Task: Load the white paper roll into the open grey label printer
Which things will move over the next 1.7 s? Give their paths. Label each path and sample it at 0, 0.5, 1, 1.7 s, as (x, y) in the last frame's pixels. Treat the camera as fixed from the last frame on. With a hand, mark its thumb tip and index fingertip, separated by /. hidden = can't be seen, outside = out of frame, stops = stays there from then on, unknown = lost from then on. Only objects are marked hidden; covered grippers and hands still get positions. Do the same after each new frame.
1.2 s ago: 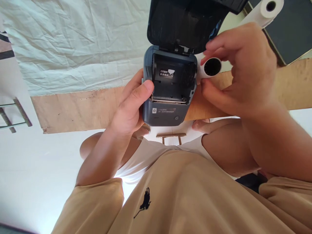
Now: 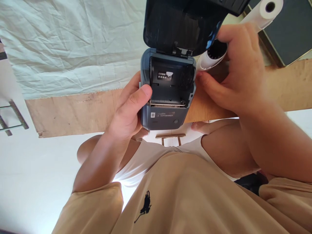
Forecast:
white paper roll: (213, 55) (216, 54) (201, 65) (179, 83)
left hand: (144, 64)/(174, 68) (166, 87)/(165, 80) (159, 82)/(162, 69) unknown
right hand: (204, 72)/(201, 38) (206, 69)/(206, 28) unknown

